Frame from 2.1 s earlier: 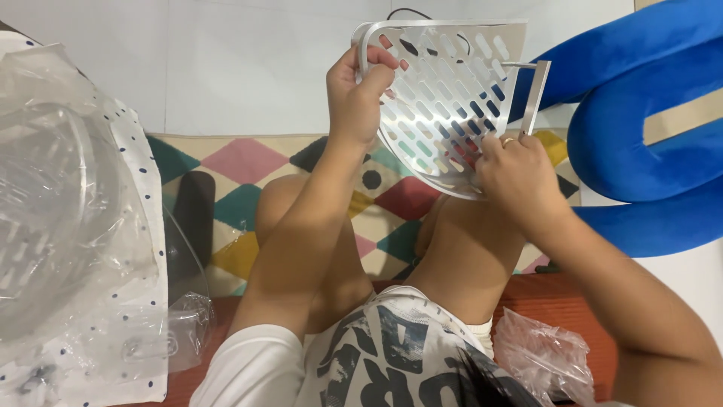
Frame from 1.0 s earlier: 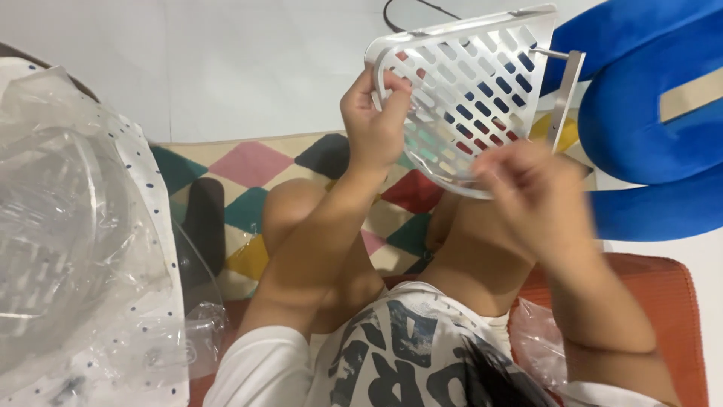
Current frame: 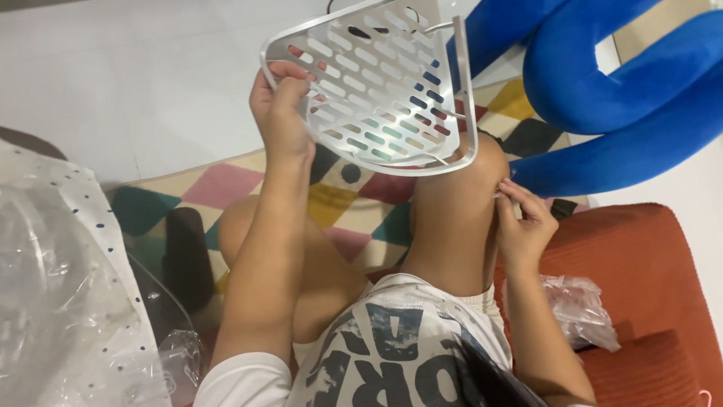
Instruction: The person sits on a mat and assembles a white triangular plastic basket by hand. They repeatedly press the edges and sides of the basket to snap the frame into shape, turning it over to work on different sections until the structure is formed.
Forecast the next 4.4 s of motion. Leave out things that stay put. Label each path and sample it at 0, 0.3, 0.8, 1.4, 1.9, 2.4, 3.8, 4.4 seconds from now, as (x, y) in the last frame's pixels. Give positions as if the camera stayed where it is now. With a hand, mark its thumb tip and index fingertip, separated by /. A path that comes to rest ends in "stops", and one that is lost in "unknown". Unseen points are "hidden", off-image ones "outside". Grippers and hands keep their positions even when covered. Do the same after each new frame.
white slotted triangular corner basket: (378, 90) (383, 89) (381, 86) (376, 84) (376, 84) (358, 74) (408, 94) (407, 90)
small crumpled clear plastic bag: (574, 311) (574, 311) (574, 311) (574, 311) (574, 311) (574, 311) (535, 322) (544, 315)
left hand: (302, 83)/(298, 78) (308, 83)/(306, 74) (299, 84)/(301, 75) (294, 82)/(296, 74) (294, 81)/(295, 75) (284, 67)/(286, 63) (319, 85)/(322, 80) (317, 76)/(315, 73)
right hand: (503, 194)/(506, 185) (507, 194)/(520, 184) (514, 200)/(537, 179) (506, 216)/(507, 203) (508, 201)/(504, 200) (516, 231)/(520, 208) (574, 299)/(581, 298) (589, 299)/(594, 299)

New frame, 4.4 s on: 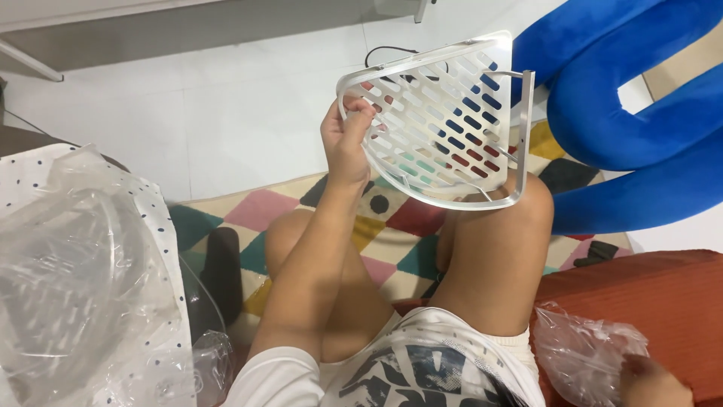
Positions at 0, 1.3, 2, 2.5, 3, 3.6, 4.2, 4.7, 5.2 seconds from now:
white slotted triangular corner basket: (443, 122) (443, 118) (448, 91) (460, 69) (452, 57) (454, 57) (459, 63) (455, 130) (469, 141)
small crumpled clear plastic bag: (587, 356) (631, 351) stops
left hand: (367, 110)/(366, 108) (363, 100)/(352, 66) (430, 166)/(379, 115) (465, 185)/(458, 173) (465, 169)/(467, 166) (464, 175)/(481, 164) (471, 181)/(488, 171) (415, 142)/(391, 94) (383, 104)/(385, 83)
right hand: (638, 340)/(644, 341) (411, 84)/(413, 73) (471, 105)/(486, 80) (487, 114)/(489, 92) (491, 104)/(500, 111) (496, 132)/(506, 135) (498, 192)/(507, 188) (533, 187)/(550, 171) (412, 115)/(436, 88)

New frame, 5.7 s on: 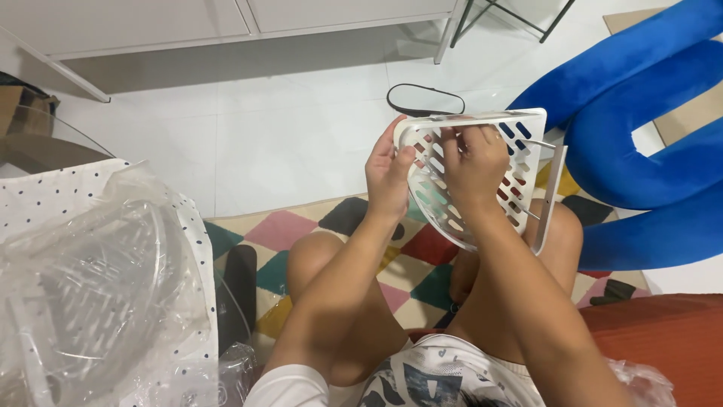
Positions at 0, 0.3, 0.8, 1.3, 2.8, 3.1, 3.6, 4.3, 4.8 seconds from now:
white slotted triangular corner basket: (480, 175) (480, 158) (509, 186) (461, 170) (468, 210) (465, 207) (461, 191) (465, 196) (469, 197)
left hand: (410, 146)/(405, 117) (443, 191)/(416, 142) (469, 220)/(463, 172) (380, 141)/(378, 118) (422, 150)/(423, 151) (416, 153)/(418, 151) (399, 133)/(401, 133) (410, 138)/(408, 131) (413, 137)/(406, 119)
right hand: (445, 130)/(449, 125) (462, 135)/(461, 136) (514, 176)/(503, 175) (503, 233)/(500, 220) (427, 217)/(427, 206) (429, 230)/(434, 219) (432, 257)/(433, 242) (439, 328)/(439, 320) (409, 201)/(403, 187)

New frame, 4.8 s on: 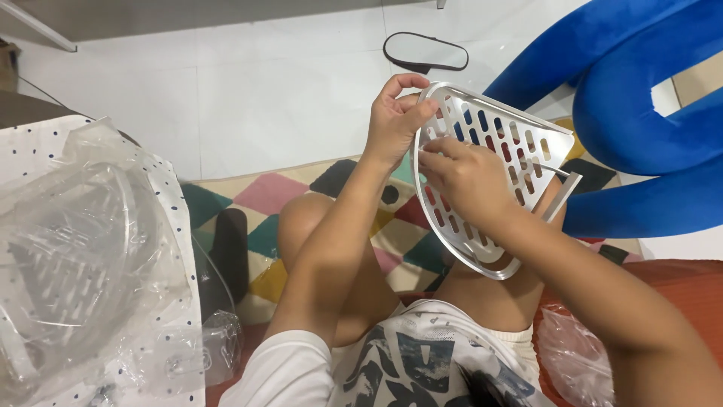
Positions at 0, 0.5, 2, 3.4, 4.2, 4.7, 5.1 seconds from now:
white slotted triangular corner basket: (491, 172) (505, 167) (463, 133) (472, 147) stops
left hand: (434, 102)/(425, 81) (427, 108)/(429, 72) (394, 81)/(393, 39) (419, 91)/(414, 83) (419, 89)/(415, 86) (421, 91)/(415, 82) (417, 91)/(412, 81)
right hand: (426, 173)/(420, 158) (454, 221)/(450, 211) (457, 224)/(458, 218) (428, 195)/(432, 196) (425, 158)/(420, 148) (451, 209)/(452, 203) (460, 244)/(464, 240)

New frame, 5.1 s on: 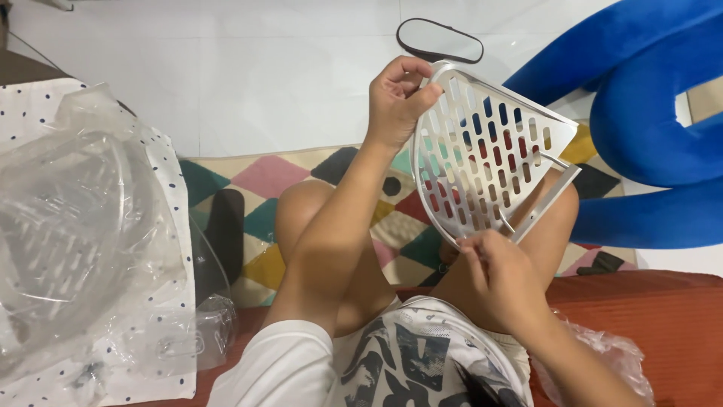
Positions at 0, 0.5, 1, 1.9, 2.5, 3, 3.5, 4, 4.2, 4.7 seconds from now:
left hand: (437, 88)/(431, 76) (436, 87)/(430, 75) (434, 84)/(425, 73) (434, 91)/(423, 76) (435, 84)/(426, 72) (437, 83)/(427, 71) (443, 92)/(426, 79) (427, 83)/(414, 72) stops
right hand: (467, 248)/(471, 243) (464, 222)/(480, 190) (438, 180)/(442, 176) (498, 263)/(502, 257) (468, 188)/(457, 158) (456, 167)/(461, 164) (459, 197)/(460, 197) (474, 238)/(477, 230) (495, 238)/(502, 238) (506, 233)/(530, 214)

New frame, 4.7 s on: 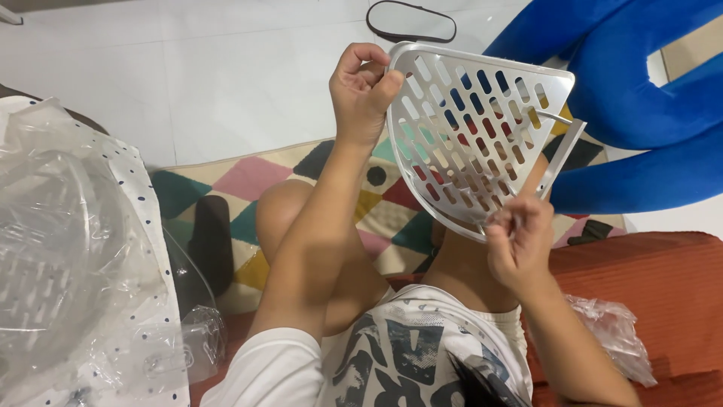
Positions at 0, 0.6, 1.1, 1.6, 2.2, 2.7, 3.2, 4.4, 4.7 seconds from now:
white slotted triangular corner basket: (480, 133) (476, 128) (469, 132) (471, 121) (425, 98) (446, 94) (451, 92) (478, 94) (474, 96)
left hand: (399, 74)/(384, 61) (397, 70)/(381, 59) (395, 68)/(378, 59) (379, 61)/(366, 50) (325, 43)/(322, 20) (354, 38)/(348, 17) (360, 39)/(350, 16) (374, 56)/(362, 15) (376, 57)/(364, 23)
right hand: (489, 220)/(512, 198) (470, 204)/(470, 197) (487, 222)/(487, 224) (580, 219)/(571, 235) (570, 299)/(559, 283) (451, 167)/(443, 149) (436, 162)/(437, 157) (564, 204)/(566, 206) (520, 244)/(522, 243)

